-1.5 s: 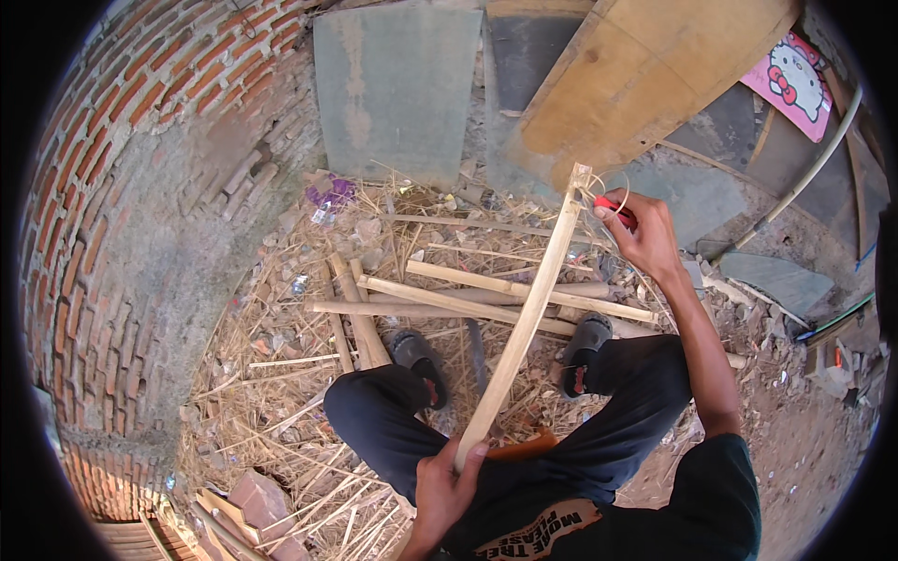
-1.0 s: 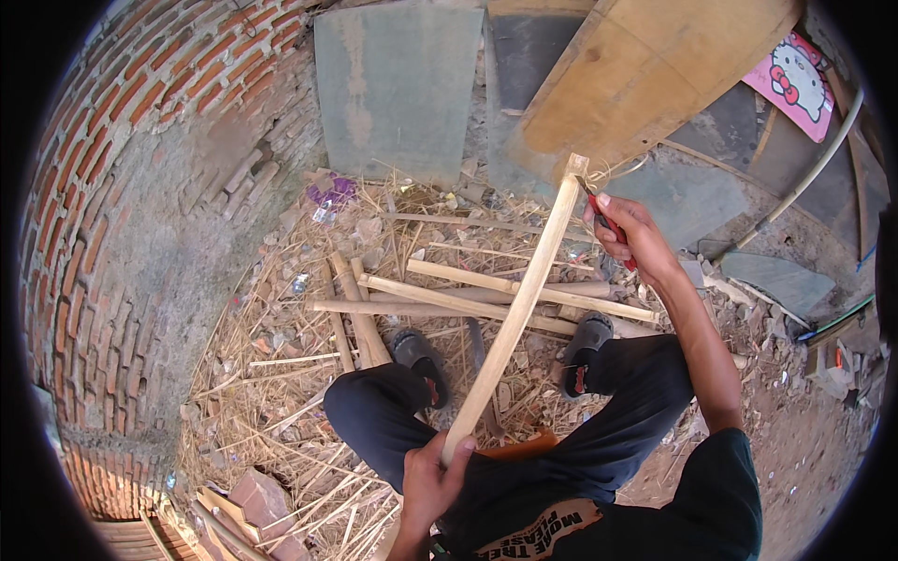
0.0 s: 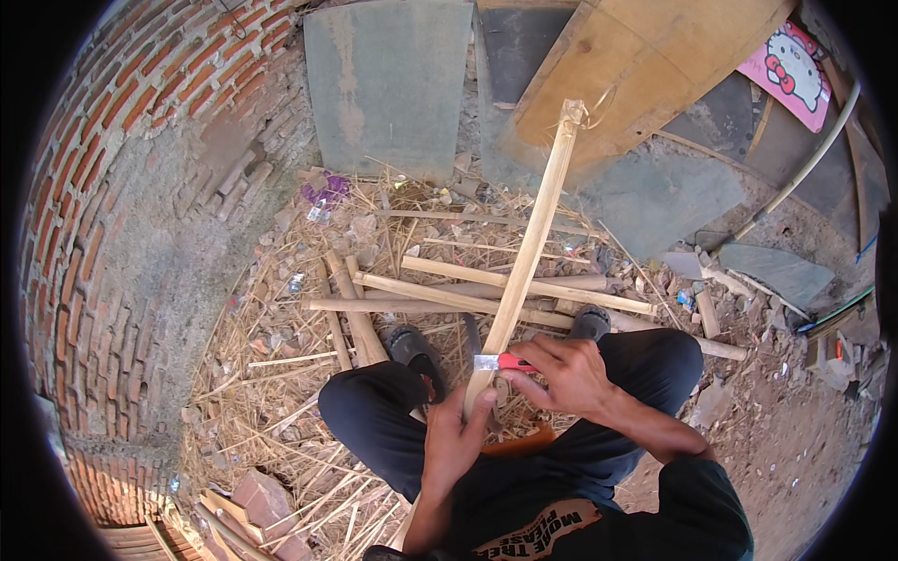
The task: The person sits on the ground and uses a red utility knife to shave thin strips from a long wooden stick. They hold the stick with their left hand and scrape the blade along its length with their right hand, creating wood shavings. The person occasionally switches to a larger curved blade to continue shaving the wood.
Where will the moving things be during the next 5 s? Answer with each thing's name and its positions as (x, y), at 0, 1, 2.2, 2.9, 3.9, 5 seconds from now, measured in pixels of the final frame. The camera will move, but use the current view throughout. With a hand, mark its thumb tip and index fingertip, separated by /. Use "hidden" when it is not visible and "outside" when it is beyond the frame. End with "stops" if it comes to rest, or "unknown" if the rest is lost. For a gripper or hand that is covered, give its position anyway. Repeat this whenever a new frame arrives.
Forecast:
long flat bamboo stick: (511, 303) (515, 334) (522, 318) (509, 281) (499, 279) (502, 286)
red utility knife: (514, 363) (597, 209) (586, 223) (530, 316) (522, 321) (533, 299)
left hand: (493, 390)/(489, 394) (474, 442)/(472, 445) (513, 375)/(517, 372) (494, 360)/(505, 371) (500, 341)/(482, 350) (494, 351)/(482, 357)
right hand: (509, 377)/(514, 353) (585, 213)/(586, 217) (564, 221)/(567, 241) (523, 333)/(533, 308) (516, 337)/(524, 313) (530, 318)/(537, 293)

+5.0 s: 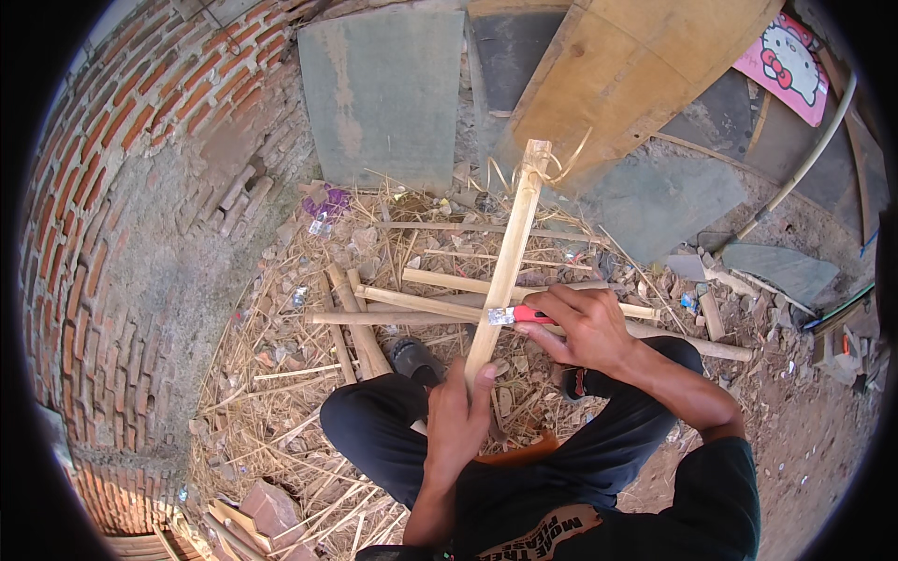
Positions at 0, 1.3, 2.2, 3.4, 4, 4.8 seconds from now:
long flat bamboo stick: (497, 302) (491, 335) (491, 320) (491, 354) (490, 351) (476, 372)
red utility knife: (528, 314) (559, 275) (510, 351) (578, 259) (574, 271) (526, 286)
left hand: (489, 366)/(479, 372) (482, 394)/(474, 401) (494, 370)/(482, 371) (483, 413)/(472, 417) (477, 414)/(476, 424) (475, 405)/(458, 414)
right hand: (525, 332)/(531, 308) (546, 286)/(554, 272) (505, 367)/(512, 342) (563, 263)/(573, 252) (565, 242)/(554, 274) (528, 297)/(529, 251)

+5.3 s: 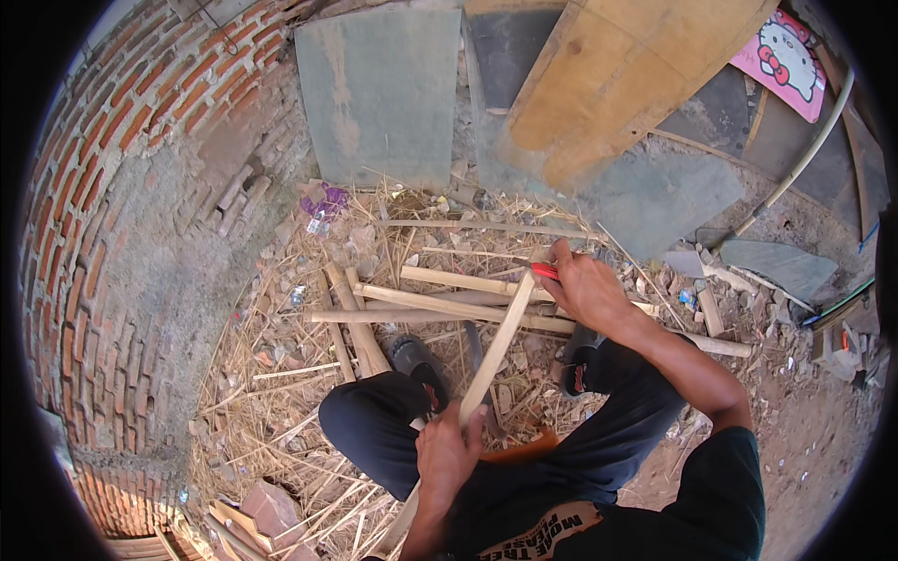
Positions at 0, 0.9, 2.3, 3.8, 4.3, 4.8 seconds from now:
long flat bamboo stick: (480, 381) (469, 395) (482, 343) (483, 379) (485, 342) (495, 336)
red utility knife: (547, 271) (563, 271) (507, 358) (577, 272) (512, 356) (514, 359)
left hand: (481, 411)/(463, 419) (459, 434)/(452, 432) (472, 383)/(472, 389) (474, 415)/(469, 418) (484, 384)/(470, 390) (490, 386)/(476, 392)
right hand: (541, 278)/(557, 260) (545, 296)/(546, 298) (502, 371)/(506, 349) (572, 272)/(564, 282) (505, 371)/(512, 349) (507, 374)/(515, 350)

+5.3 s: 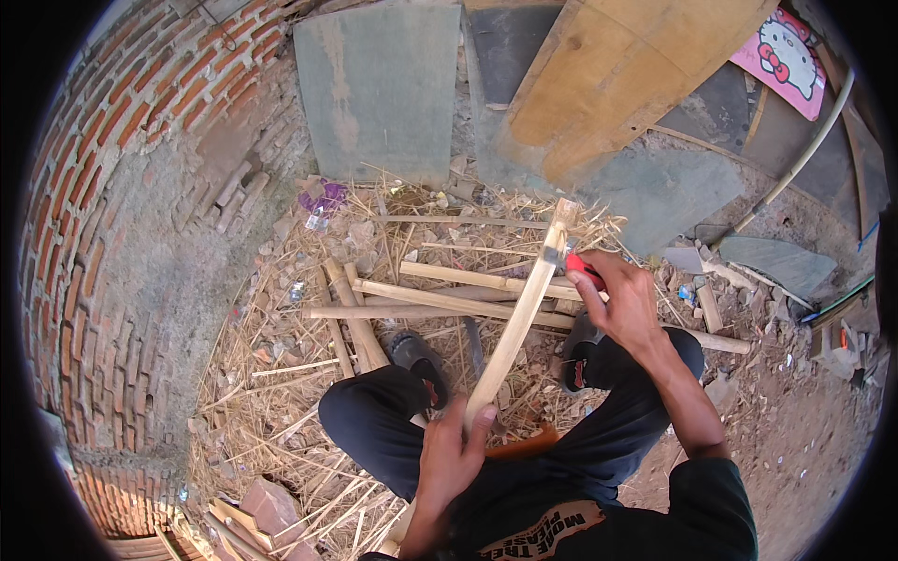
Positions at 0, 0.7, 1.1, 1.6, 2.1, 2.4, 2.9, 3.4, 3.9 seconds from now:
long flat bamboo stick: (502, 358) (500, 363) (502, 353) (511, 359) (506, 322) (517, 312) stops
red utility knife: (579, 268) (579, 269) (575, 310) (588, 298) (589, 302) (525, 366) (510, 370) (516, 362) (518, 358)
left hand: (489, 406)/(480, 412) (488, 411)/(477, 414) (494, 396)/(484, 401) (493, 426)/(476, 408) (474, 393)/(477, 411) (493, 380)/(486, 387) (490, 376)/(490, 386) (491, 376)/(489, 382) (488, 381)/(487, 390)
right hand: (574, 276)/(581, 257) (576, 274)/(574, 278) (542, 315)/(536, 317) (555, 292)/(547, 314) (584, 308)/(577, 296) (515, 381)/(522, 358) (503, 387)/(511, 358) (511, 377)/(520, 350) (513, 373)/(521, 346)

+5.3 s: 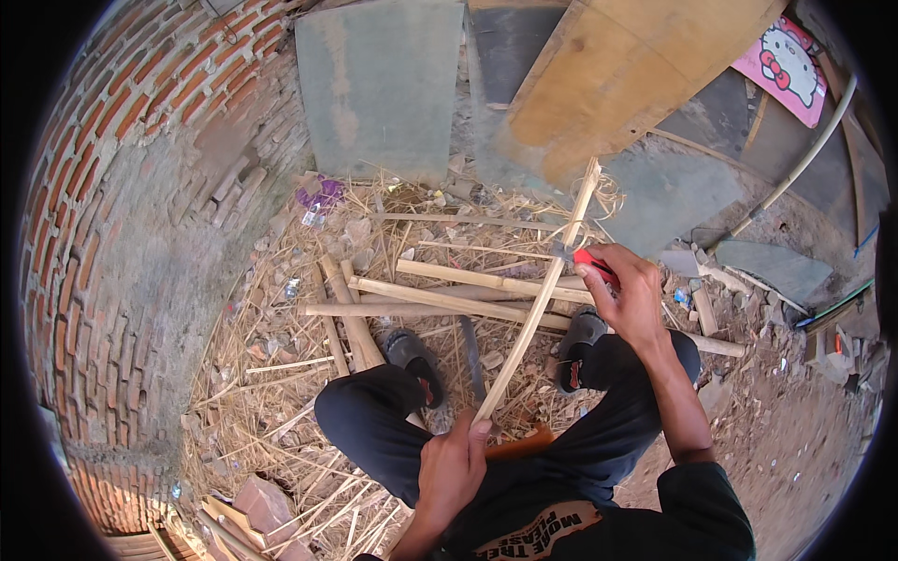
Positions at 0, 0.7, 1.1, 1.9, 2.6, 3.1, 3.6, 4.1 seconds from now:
long flat bamboo stick: (525, 337) (451, 329) (515, 293) (519, 295) (520, 319) (517, 339) (521, 334) (520, 301)
red utility knife: (591, 262) (639, 218) (529, 340) (516, 350) (567, 283) (603, 210) (608, 216) (524, 352)
left hand: (482, 419)/(476, 432) (427, 402)/(436, 420) (485, 371)/(481, 381) (493, 370)/(478, 382) (486, 405)/(472, 410) (477, 431)/(464, 436) (474, 409)/(482, 426) (483, 371)/(494, 392)
right hand: (577, 268)/(586, 252) (641, 218)/(642, 225) (519, 355)/(527, 333) (508, 366)/(517, 341) (557, 291)/(567, 273) (593, 216)/(600, 206) (605, 226)/(608, 230) (510, 367)/(528, 343)

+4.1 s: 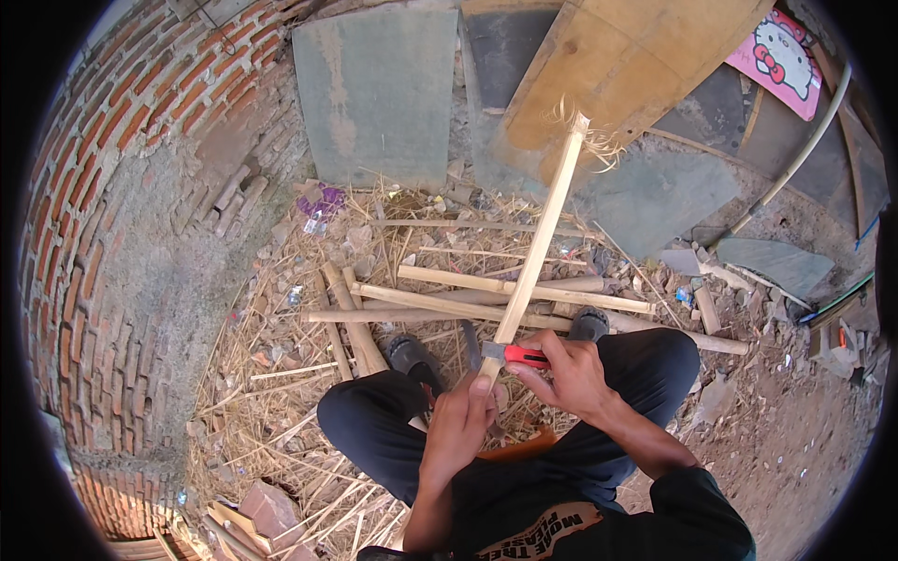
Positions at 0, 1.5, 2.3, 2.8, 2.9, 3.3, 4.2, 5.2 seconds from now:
long flat bamboo stick: (518, 304) (506, 329) (514, 351) (484, 333) (497, 313) (513, 311) (509, 326) (523, 338)
red utility knife: (522, 355) (550, 281) (585, 226) (575, 281) (542, 326) (513, 360) (547, 301) (608, 229)
left hand: (482, 374)/(493, 395) (470, 411)/(478, 428) (466, 433)/(472, 454) (458, 394)/(462, 414) (468, 386)/(469, 403) (488, 381)/(479, 394) (487, 398)/(473, 406) (483, 413)/(480, 420)
right hand: (508, 370)/(526, 345) (541, 292)/(560, 277) (582, 218)/(590, 236) (566, 287)/(575, 275) (532, 338)/(541, 316) (504, 374)/(512, 351) (538, 314)/(547, 293) (606, 204)/(593, 235)

